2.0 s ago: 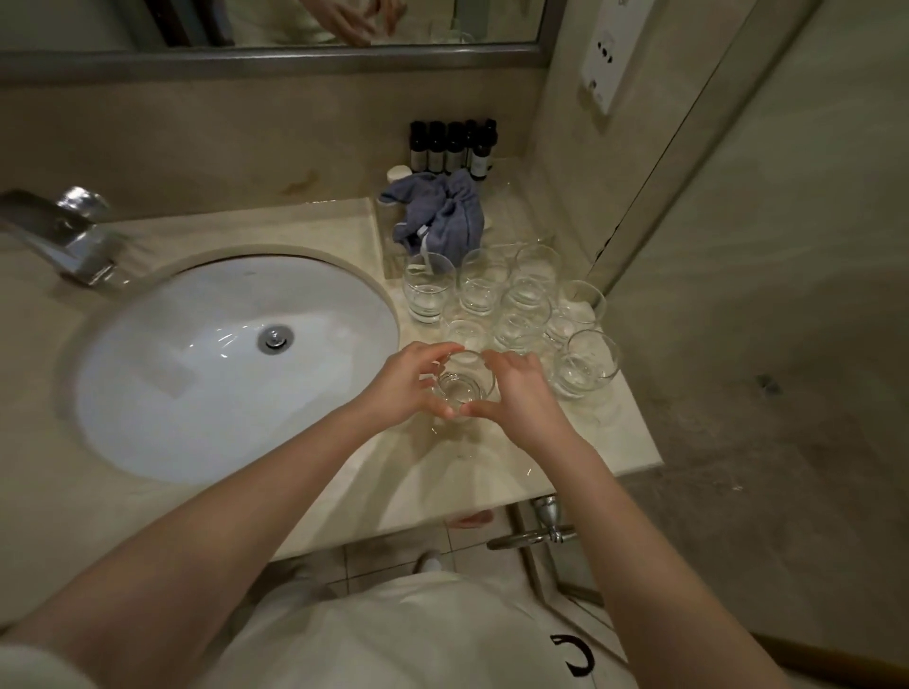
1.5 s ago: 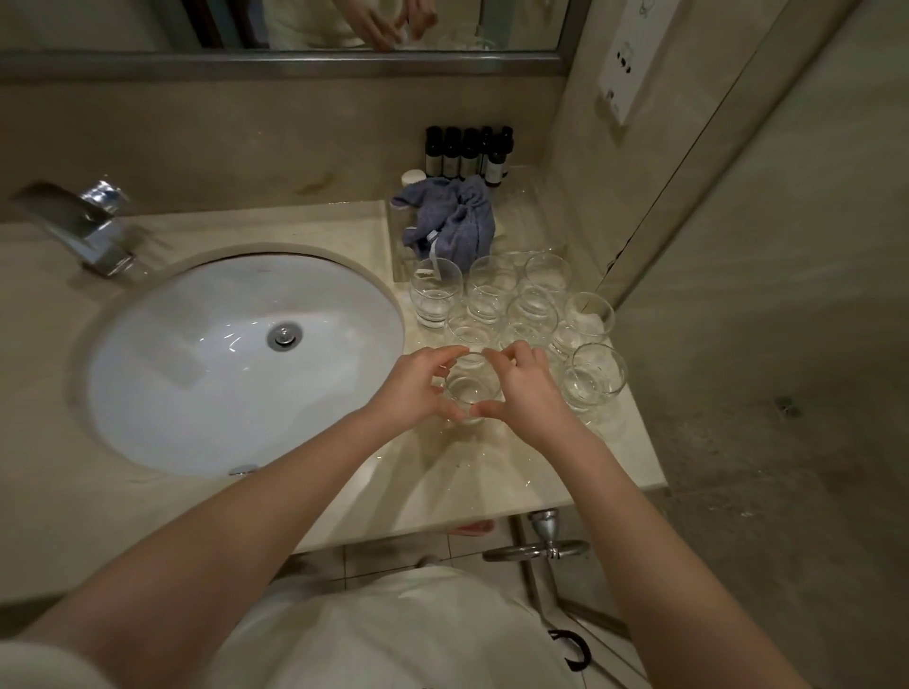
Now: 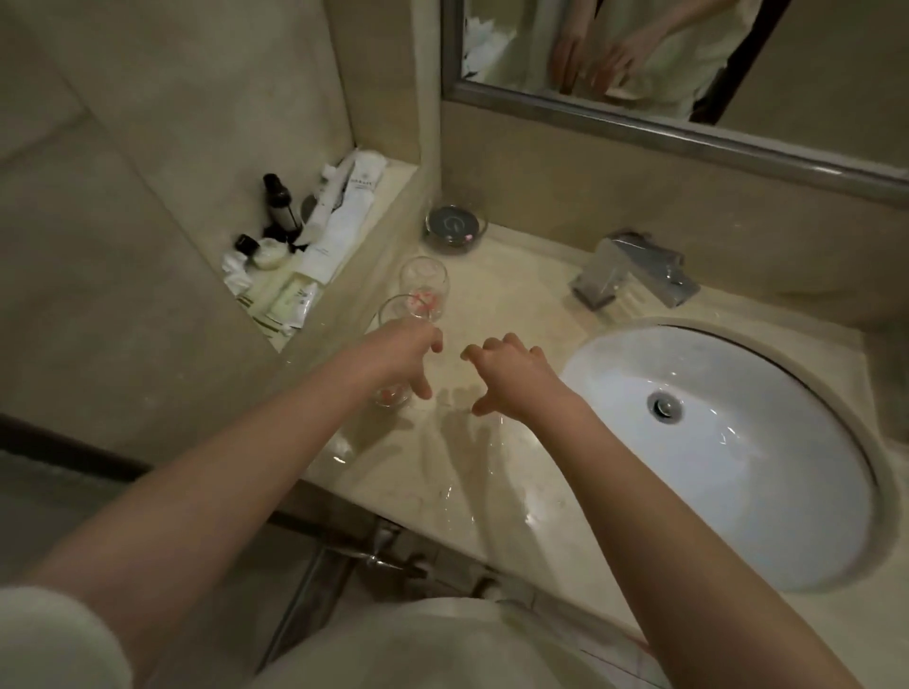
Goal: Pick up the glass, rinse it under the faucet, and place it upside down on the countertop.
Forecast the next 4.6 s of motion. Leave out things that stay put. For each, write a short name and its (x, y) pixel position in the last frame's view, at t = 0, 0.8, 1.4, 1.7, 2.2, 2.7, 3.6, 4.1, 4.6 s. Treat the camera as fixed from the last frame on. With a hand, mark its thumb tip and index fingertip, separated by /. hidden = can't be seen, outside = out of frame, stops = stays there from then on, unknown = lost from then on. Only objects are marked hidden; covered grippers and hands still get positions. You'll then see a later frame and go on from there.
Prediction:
clear drinking glass: (391, 386) (389, 378) (445, 411) (531, 398) (634, 373) (648, 368) (651, 347) (655, 352) (668, 355)
chrome faucet handle: (646, 243) (646, 243) (646, 243) (646, 243) (646, 243) (657, 251) (664, 250) stops
left hand: (429, 396)/(439, 345) (395, 396)/(393, 346) (450, 439)/(457, 380) (538, 428)/(541, 375) (640, 396)/(638, 347) (652, 390)/(647, 345) (675, 369)/(637, 341) (676, 356)/(655, 331) (684, 361)/(667, 363)
right hand: (474, 405)/(468, 352) (445, 404)/(443, 353) (484, 424)/(487, 371) (573, 418)/(579, 376) (693, 337)/(699, 323) (668, 260)/(661, 254) (677, 267)/(673, 262) (666, 338)/(633, 357) (667, 354)/(670, 346)

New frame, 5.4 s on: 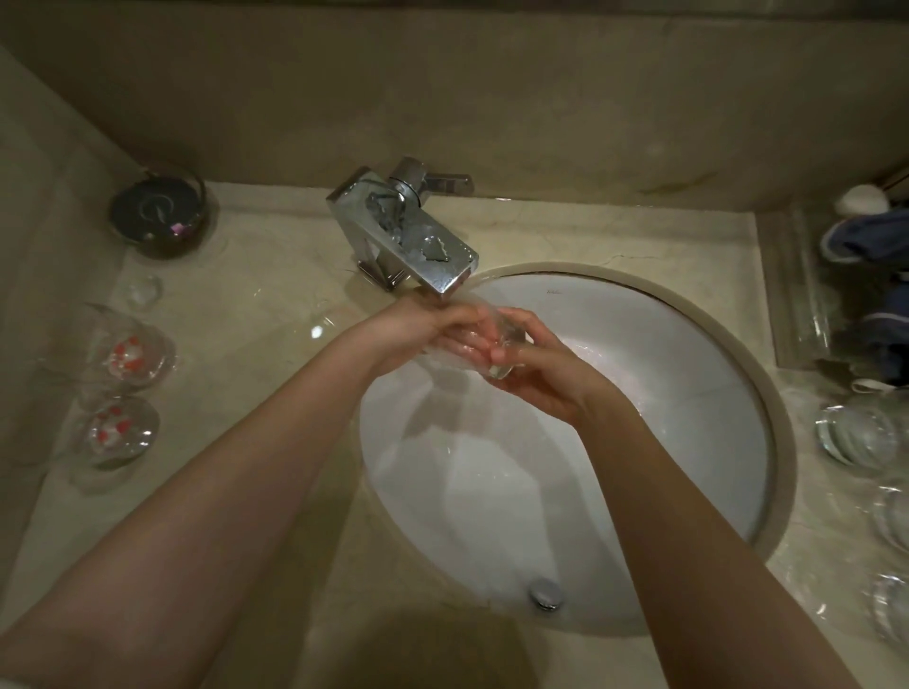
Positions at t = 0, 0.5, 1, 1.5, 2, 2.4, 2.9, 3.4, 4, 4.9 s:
clear drinking glass: (481, 340) (483, 326) (464, 338) (479, 333) (472, 335) (462, 349) (466, 335) (449, 344) (449, 341) (462, 363)
left hand: (486, 316)/(502, 324) (485, 321)/(501, 309) (472, 305)/(476, 324) (502, 301)/(496, 303) (506, 318)/(497, 330) (486, 324)/(468, 344) (490, 325)/(462, 290) (427, 298)/(458, 304) (433, 309)/(454, 303) (479, 349)/(456, 315)
right hand: (487, 354)/(484, 314) (492, 343)/(495, 305) (491, 320)/(482, 320) (516, 307)/(497, 320) (506, 307)/(484, 314) (507, 324)/(480, 357) (505, 312)/(456, 320) (475, 296)/(436, 309) (464, 308)/(451, 320) (505, 285)/(509, 273)

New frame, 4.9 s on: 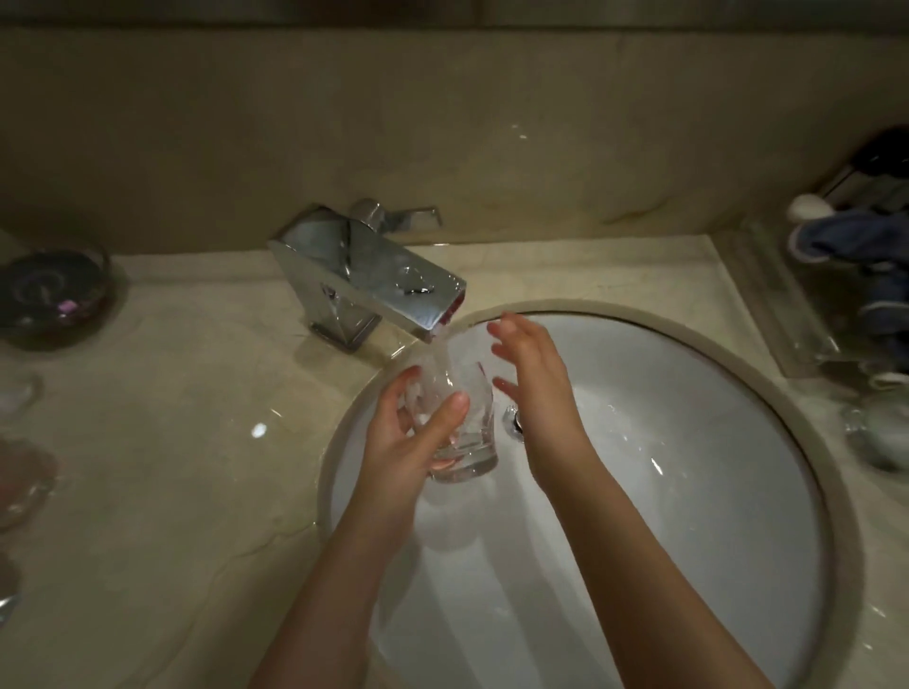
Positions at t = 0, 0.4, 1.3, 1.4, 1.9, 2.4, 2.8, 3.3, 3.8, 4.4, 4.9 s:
clear drinking glass: (454, 423) (462, 433) (464, 489) (472, 499) (741, 655) outside outside outside outside outside outside
left hand: (475, 401)/(437, 368) (481, 419)/(440, 377) (467, 417)/(485, 455) (478, 420)/(485, 464) (797, 651)/(692, 526) outside outside outside outside outside outside
right hand: (494, 322)/(492, 312) (410, 193)/(419, 192) (472, 410)/(478, 447) (479, 412)/(484, 450) (763, 597)/(737, 517) outside outside outside outside outside outside

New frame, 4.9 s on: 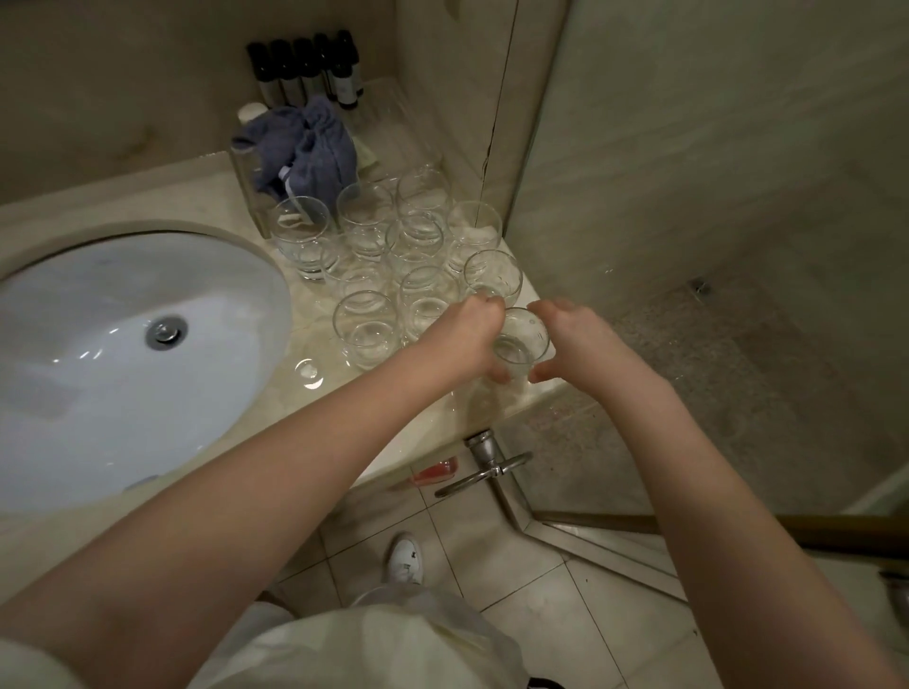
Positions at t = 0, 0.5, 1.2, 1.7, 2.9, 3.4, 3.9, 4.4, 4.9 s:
clear drinking glass: (517, 341) (429, 276) hidden hidden hidden hidden hidden hidden hidden
clear drinking glass: outside outside outside outside outside (8, 352) (28, 343) (30, 329) (21, 311)
left hand: (508, 384)/(494, 319) (254, 373)/(266, 288) outside outside outside outside outside outside outside
right hand: (528, 380)/(530, 312) (321, 355)/(282, 288) outside outside outside outside outside outside outside

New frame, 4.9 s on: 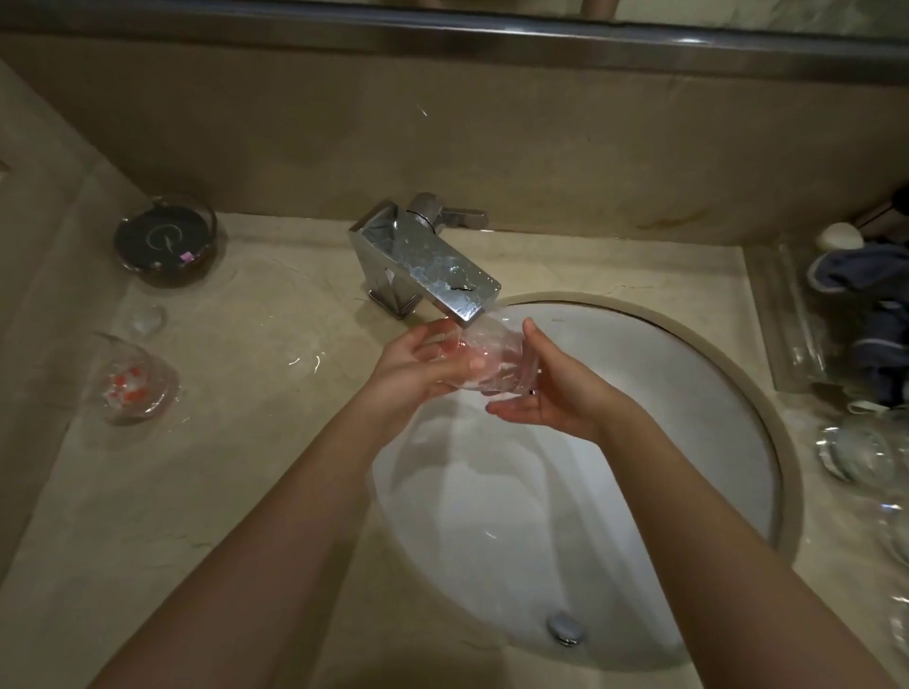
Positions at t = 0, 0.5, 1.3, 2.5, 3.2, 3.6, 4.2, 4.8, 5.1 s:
clear drinking glass: (491, 357) (487, 364) (502, 363) (498, 360) (495, 352) (493, 368) (487, 358) (475, 368) (475, 364)
left hand: (484, 370)/(463, 332) (479, 341)/(492, 352) (505, 337)/(516, 340) (518, 374)/(500, 382) (519, 344)/(506, 356) (504, 337)/(500, 341) (479, 312)/(480, 305) (467, 328)/(477, 326) (457, 323)/(481, 328)
right hand: (514, 325)/(485, 358) (494, 380)/(496, 338) (508, 345)/(500, 336) (520, 329)/(483, 353) (524, 336)/(493, 346) (516, 321)/(489, 337) (510, 312)/(473, 333) (484, 327)/(467, 338) (486, 323)/(466, 334)

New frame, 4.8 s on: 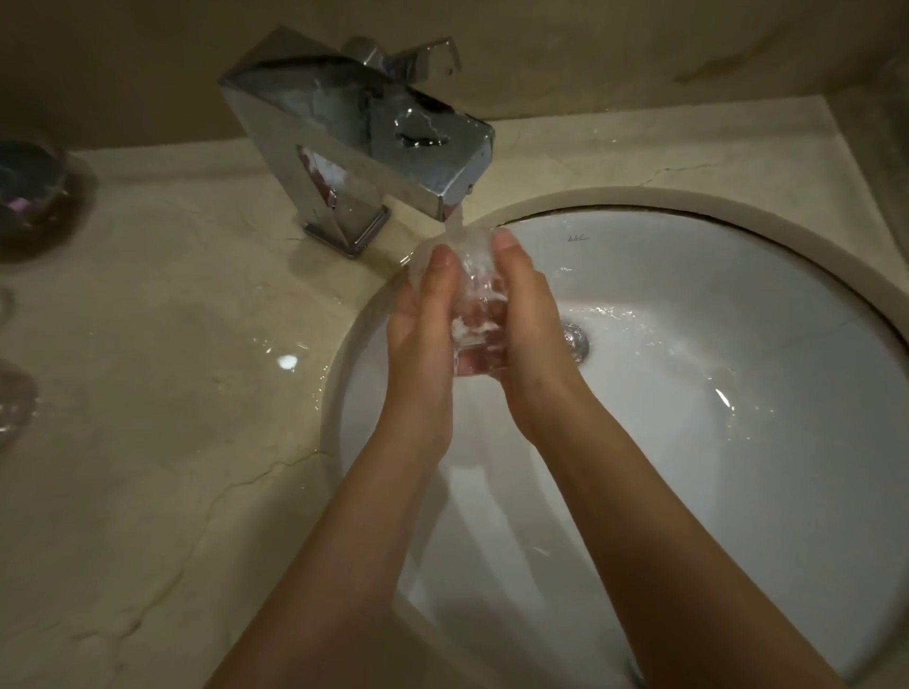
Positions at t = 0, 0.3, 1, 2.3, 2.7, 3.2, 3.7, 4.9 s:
clear drinking glass: (470, 301) (470, 295) (468, 313) (480, 378) (525, 449) (650, 518) hidden outside
left hand: (449, 240)/(466, 251) (433, 237)/(471, 254) (471, 240)/(470, 251) (487, 294)/(477, 329) (535, 349)/(529, 425) (757, 475)/(642, 431) unknown
right hand: (475, 234)/(455, 273) (477, 225)/(451, 267) (475, 250)/(484, 280) (498, 306)/(503, 309) (533, 362)/(526, 402) (714, 499)/(684, 457) unknown

